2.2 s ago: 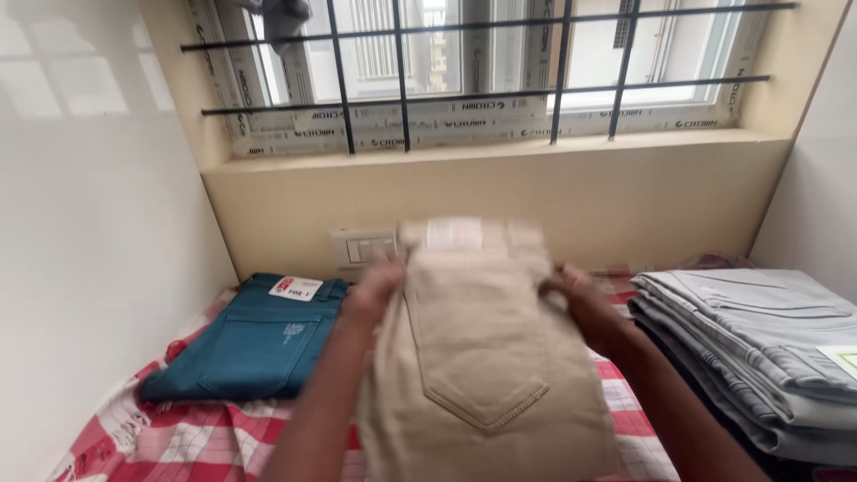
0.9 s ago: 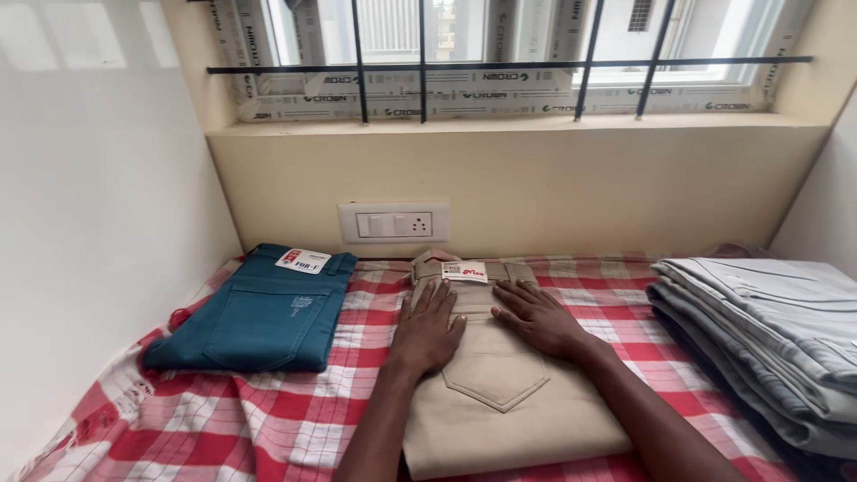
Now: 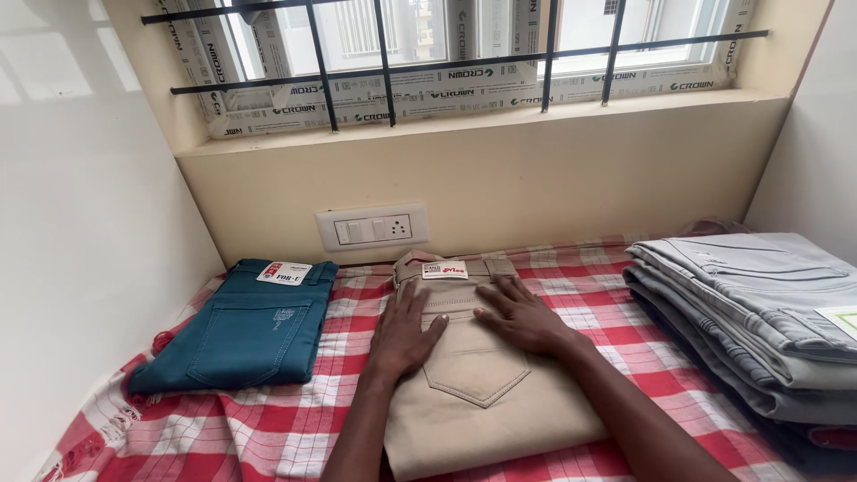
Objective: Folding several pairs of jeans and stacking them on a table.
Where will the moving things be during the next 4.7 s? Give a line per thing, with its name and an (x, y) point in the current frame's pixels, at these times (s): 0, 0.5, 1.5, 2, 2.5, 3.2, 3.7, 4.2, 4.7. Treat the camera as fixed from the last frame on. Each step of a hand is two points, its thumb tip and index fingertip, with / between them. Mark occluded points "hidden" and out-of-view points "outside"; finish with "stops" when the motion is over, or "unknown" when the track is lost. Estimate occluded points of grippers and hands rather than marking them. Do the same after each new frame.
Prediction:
beige jeans: (479, 364) (478, 357) (419, 298) (232, 338) (224, 328) (252, 317) stops
light grey jeans: (757, 284) (757, 284) (757, 284) (757, 284) (757, 284) (757, 284) (745, 271) (758, 204) (499, 318)
left hand: (444, 318)/(419, 287) (426, 301)/(388, 302) (367, 282)/(351, 262) (249, 309)/(209, 287) (278, 337)/(268, 295) (464, 329)/(448, 296) (463, 334)/(443, 299) (455, 330)/(429, 288) (419, 306)/(403, 289)
right hand: (477, 316)/(482, 285) (508, 283)/(512, 299) (454, 202)/(447, 203) (291, 319)/(313, 325) (305, 336)/(308, 341) (670, 278)/(697, 253) (673, 283)/(705, 275) (741, 247)/(759, 246) (481, 378)/(470, 339)

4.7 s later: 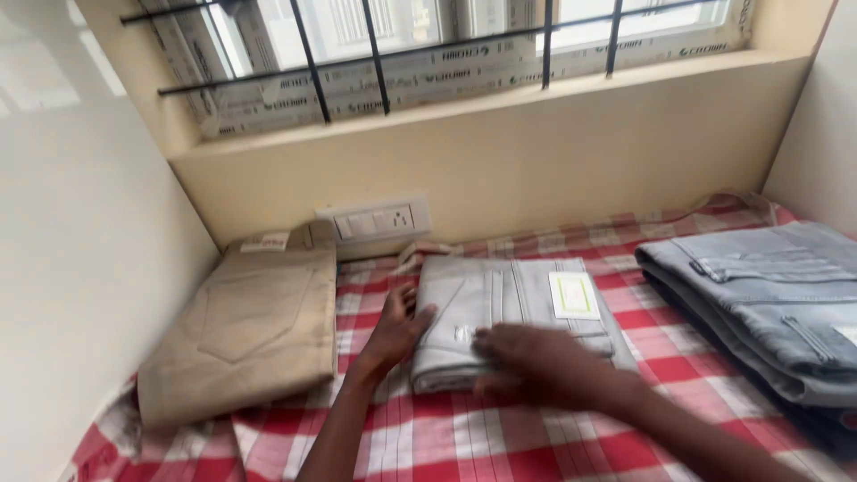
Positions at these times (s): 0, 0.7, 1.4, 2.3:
light grey jeans: (509, 319) (519, 325) (511, 308) (462, 344)
left hand: (426, 300)/(409, 283) (578, 390)/(547, 317) (591, 349)/(520, 268) (340, 341)/(277, 303)
right hand: (493, 376)/(480, 336) (594, 282)/(577, 296) (570, 290)/(556, 275) (587, 277)/(611, 255)

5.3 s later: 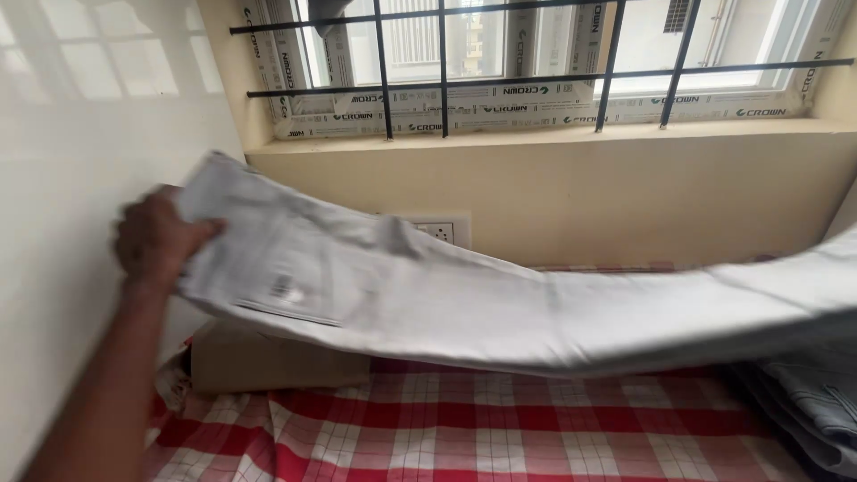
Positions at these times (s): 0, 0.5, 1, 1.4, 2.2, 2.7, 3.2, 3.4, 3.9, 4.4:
light grey jeans: (462, 308) (447, 344) stops
left hand: (231, 233)/(187, 215) (359, 249)/(345, 214) (609, 343)/(581, 309) (610, 345)/(583, 311) (607, 346)/(600, 319) (610, 350)/(597, 321) (600, 343)/(562, 307) (608, 347)/(575, 311) (610, 350)/(575, 313) (607, 350)/(584, 315)

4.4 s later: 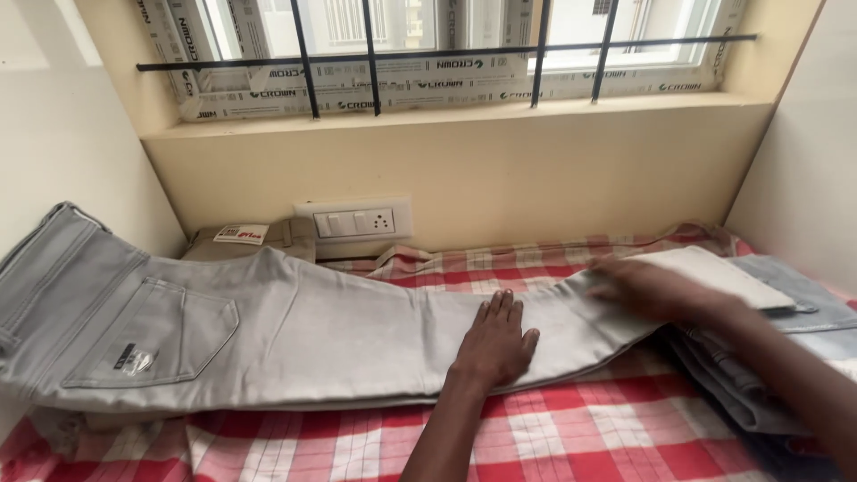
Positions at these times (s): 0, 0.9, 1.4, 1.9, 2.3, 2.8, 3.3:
left hand: (535, 329)/(514, 296) (535, 332)/(520, 303) (534, 327)/(510, 292) (480, 315)/(455, 282) (364, 333)/(345, 297) (389, 349)/(370, 318) (408, 341)/(388, 308)
right hand: (596, 295)/(589, 272) (645, 262)/(641, 250) (541, 336)/(537, 295) (488, 331)/(491, 296) (482, 334)/(491, 295) (409, 352)/(422, 310) (410, 338)/(425, 303)

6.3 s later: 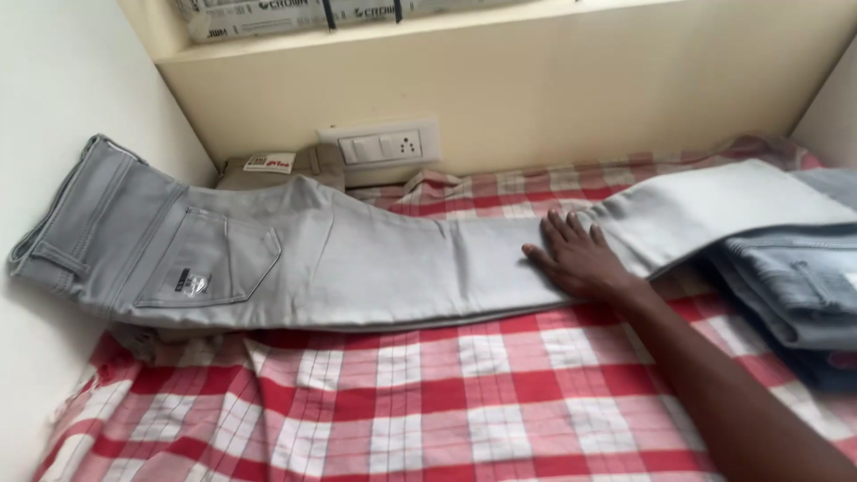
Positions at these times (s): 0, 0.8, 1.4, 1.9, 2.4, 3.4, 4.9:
light grey jeans: (408, 268) (408, 268) (408, 268) (408, 268) (384, 276) (372, 277) (343, 276)
left hand: outside/(646, 419) (459, 256)/(439, 226) (472, 260)/(462, 230) (474, 263)/(460, 234) (516, 288)/(511, 255) (518, 288)/(512, 252) (463, 234)/(459, 251)
right hand: (528, 254)/(546, 220) (480, 265)/(495, 230) (478, 271)/(483, 235) (575, 250)/(600, 213) (736, 195)/(763, 175) (737, 110)/(788, 82) (506, 262)/(509, 239)

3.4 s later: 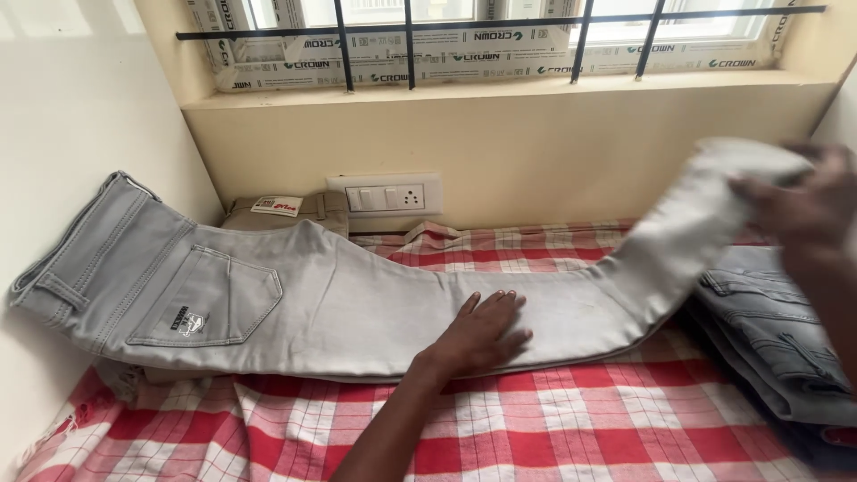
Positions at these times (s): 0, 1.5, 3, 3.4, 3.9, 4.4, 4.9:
light grey jeans: (402, 319) (364, 314) (372, 312) (410, 312) (411, 312) (442, 310) (374, 328)
left hand: (523, 335)/(517, 299) (471, 278)/(465, 293) (531, 336)/(499, 288) (537, 347)/(529, 296) (545, 357)/(537, 307) (540, 342)/(533, 298) (449, 250)/(477, 252)
right hand: (734, 181)/(780, 159) (513, 309)/(516, 285) (588, 299)/(597, 320) (664, 245)/(668, 236) (616, 280)/(625, 273) (694, 249)/(694, 242) (523, 299)/(509, 251)

